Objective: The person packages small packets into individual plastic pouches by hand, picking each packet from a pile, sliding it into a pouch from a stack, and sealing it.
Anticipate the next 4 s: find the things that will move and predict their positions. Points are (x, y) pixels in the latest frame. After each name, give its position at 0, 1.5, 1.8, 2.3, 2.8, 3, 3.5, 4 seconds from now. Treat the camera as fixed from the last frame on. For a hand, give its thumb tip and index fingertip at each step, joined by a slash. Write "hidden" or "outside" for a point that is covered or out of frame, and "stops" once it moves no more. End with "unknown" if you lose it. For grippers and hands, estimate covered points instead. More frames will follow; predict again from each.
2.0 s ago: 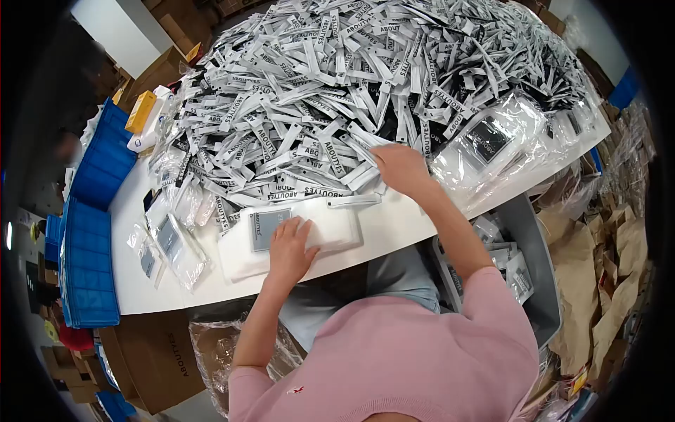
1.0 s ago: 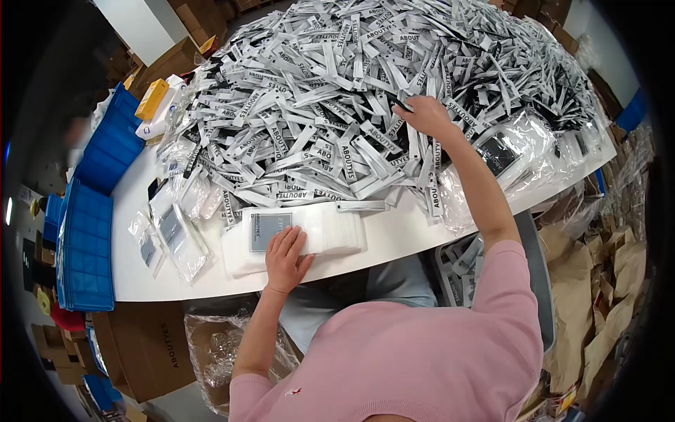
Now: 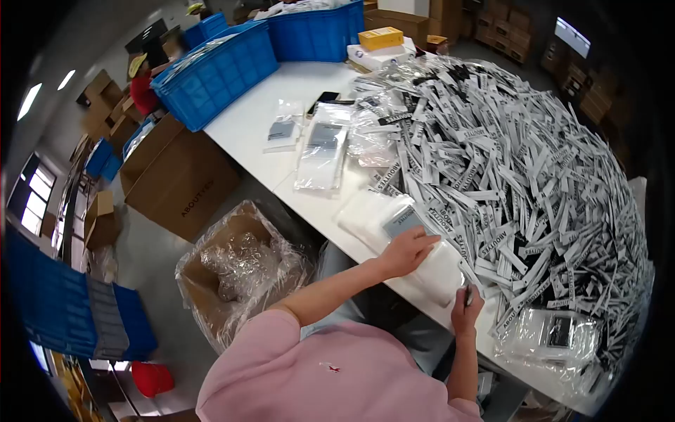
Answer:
clear plastic pouch with grey label: (416, 228) (465, 222) (480, 210) (479, 190) (455, 209) (462, 208) (460, 242) (424, 263)
bunch of black and white packets: (468, 292) (461, 252) (474, 256) (474, 231) (456, 226) (457, 209) (434, 235) (408, 263)
left hand: (428, 248)/(438, 238) (446, 248)/(457, 237) (450, 227)/(469, 213) (458, 245)/(480, 222) (449, 246)/(466, 213) (449, 252)/(471, 223) (451, 241)/(488, 220) (436, 246)/(436, 243)
right hand: (459, 289)/(463, 294) (456, 250)/(465, 252) (466, 247)/(473, 250) (466, 244)/(460, 243) (447, 249)/(447, 242) (455, 243)/(453, 244) (455, 255)/(451, 245) (460, 263)/(453, 264)

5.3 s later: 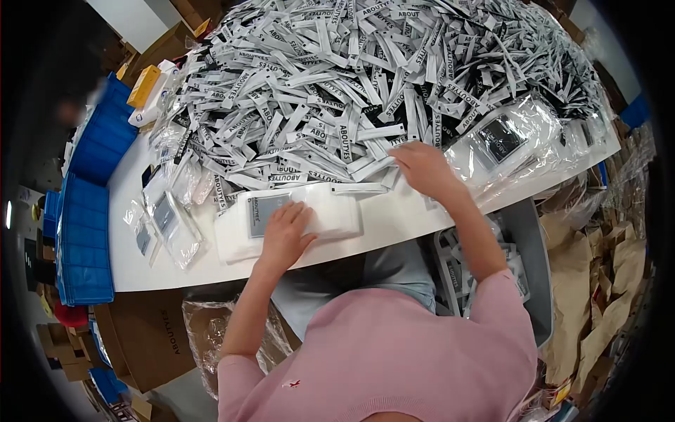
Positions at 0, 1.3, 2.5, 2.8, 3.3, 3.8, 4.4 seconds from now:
clear plastic pouch with grey label: (285, 212) (285, 212) (273, 213) (275, 212) (297, 203) (305, 169) (270, 141)
bunch of black and white packets: hidden (364, 88) (371, 190) (355, 211) (340, 181) (318, 210) (301, 186)
left hand: (313, 237)/(308, 208) (303, 239)/(295, 218) (277, 216)/(277, 228) (273, 212)/(272, 223) (325, 227)/(305, 203) (301, 210)/(303, 201) (269, 186)/(254, 150)
right hand: (400, 160)/(393, 150) (371, 96)/(369, 90) (349, 193)/(356, 192) (338, 216)/(349, 212) (323, 200)/(330, 202) (311, 217)/(310, 213) (295, 198)/(292, 174)

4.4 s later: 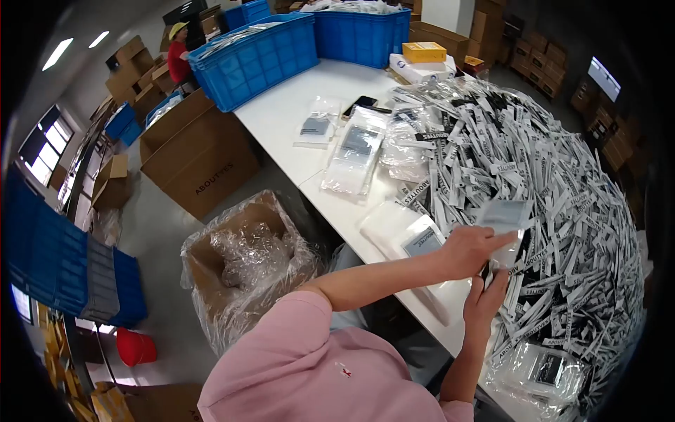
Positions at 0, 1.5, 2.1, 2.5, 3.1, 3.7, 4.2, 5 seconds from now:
clear plastic pouch with grey label: (502, 230) (426, 271) (412, 283) (419, 287) hidden hidden hidden hidden
bunch of black and white packets: (488, 274) (412, 267) (408, 288) (415, 288) hidden hidden hidden hidden
bunch of black and white packets: hidden hidden hidden hidden hidden (546, 281) (569, 265) (483, 315)
left hand: (484, 254)/(512, 235) (438, 267)/(451, 257) (442, 251)/(437, 251) (452, 267)/(449, 258) (426, 283)/(444, 261) (420, 286)/(438, 272) (422, 283)/(438, 270) (450, 264)/(463, 255)
right hand: (479, 276)/(492, 262) (454, 275)/(457, 264) (453, 274)/(452, 281) (454, 271)/(453, 274) (510, 343)/(516, 337) (545, 282)/(546, 277) (562, 260)/(559, 265) (476, 311)/(476, 318)

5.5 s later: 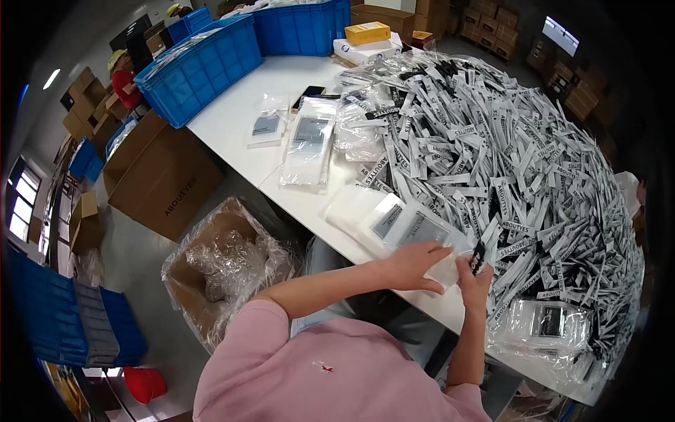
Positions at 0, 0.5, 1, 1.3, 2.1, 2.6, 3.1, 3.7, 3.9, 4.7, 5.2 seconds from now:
clear plastic pouch with grey label: (430, 241) (460, 215) (454, 199) (466, 201) (446, 203) (432, 206) (405, 258) (418, 287) (452, 317) hidden hidden
bunch of black and white packets: (480, 253) (457, 253) (472, 239) (466, 236) (446, 205) (427, 203) (396, 262) (411, 289) (445, 320) hidden hidden
bunch of black and white packets: hidden hidden hidden hidden hidden hidden hidden hidden hidden (499, 228) (521, 190)
left hand: (441, 281)/(450, 260) (435, 250)/(445, 245) (438, 226)/(465, 212) (446, 228)/(477, 210) (434, 231)/(457, 208) (436, 258)/(463, 230) (432, 238)/(423, 237) (429, 270)/(427, 266) (426, 262)/(416, 257) (406, 268)/(420, 249) (406, 268)/(420, 248)
right hand: (458, 257)/(459, 265) (450, 251)/(455, 244) (456, 240)/(467, 235) (450, 237)/(454, 234) (442, 237)/(434, 242) (442, 242)/(441, 236) (437, 252)/(433, 252) (430, 278)/(431, 275) (473, 315)/(474, 315) (496, 231)/(499, 220) (516, 188)/(519, 196)

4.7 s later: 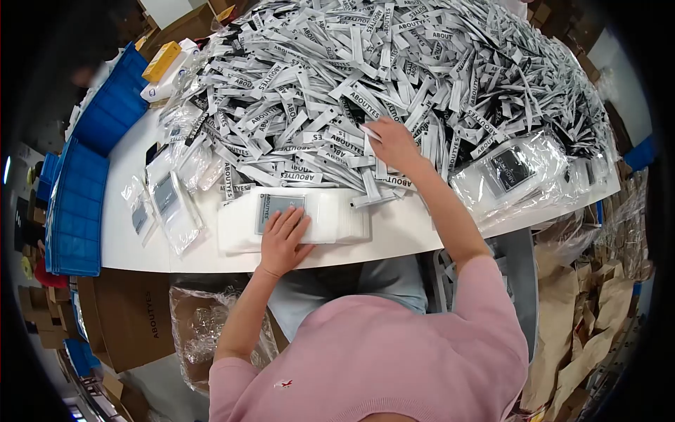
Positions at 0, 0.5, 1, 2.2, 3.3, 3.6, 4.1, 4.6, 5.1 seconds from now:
clear plastic pouch with grey label: (295, 214) (295, 214) (295, 214) (303, 219) (288, 160) (295, 158) (284, 177) (291, 190) (292, 240)
bunch of black and white packets: (371, 132) (369, 78) (367, 83) (359, 197) (325, 191) (316, 198) (287, 183) (280, 193) (284, 246)
left hand: (312, 242)/(308, 218) (312, 242)/(306, 217) (311, 244)/(305, 219) (319, 230)/(333, 214) (279, 200)/(290, 170) (294, 209)/(305, 177) (295, 219)/(294, 178) (319, 235)/(321, 187) (290, 216)/(286, 212)
right hand: (371, 137)/(365, 125) (361, 81)/(372, 85) (366, 95)/(370, 85) (345, 204)/(350, 219) (319, 206)/(327, 190) (308, 210)/(314, 188) (308, 217)/(308, 209) (318, 215)/(316, 206) (331, 215)/(321, 216)

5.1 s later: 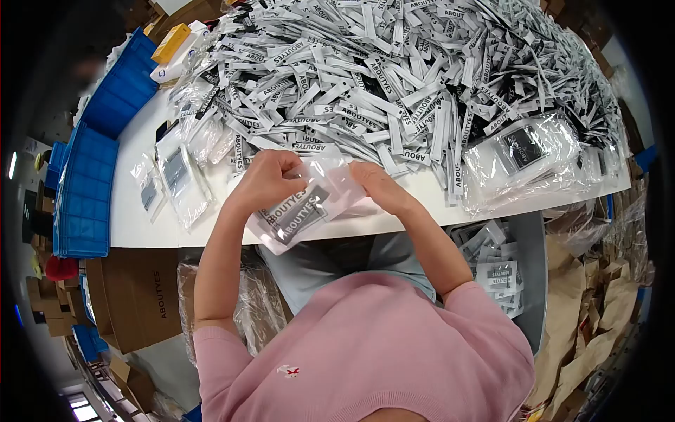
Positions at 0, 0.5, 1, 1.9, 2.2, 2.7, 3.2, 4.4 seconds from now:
clear plastic pouch with grey label: (302, 207) (317, 222) (458, 231) hidden hidden hidden hidden hidden
bunch of black and white packets: (293, 213) (315, 229) (457, 236) hidden hidden hidden hidden hidden
clear plastic pouch with grey label: hidden hidden (304, 182) (304, 182) (304, 182) (301, 180) (311, 175) (277, 121)
bunch of black and white packets: hidden hidden hidden hidden (388, 55) (410, 170) (368, 159) (330, 165)
left hand: (300, 182)/(297, 179) (310, 183)/(309, 186) (306, 209)/(299, 202) (316, 213)/(311, 186) (317, 213)/(311, 186) (307, 194)/(307, 176) (327, 197)/(341, 179) (286, 158)/(293, 121)
right hand: (342, 181)/(332, 182) (342, 196)/(344, 197) (466, 204)/(471, 197) (378, 84)/(371, 79) (380, 54)/(385, 54) (395, 166)/(400, 171) (354, 160)/(358, 180) (317, 170)/(325, 153)

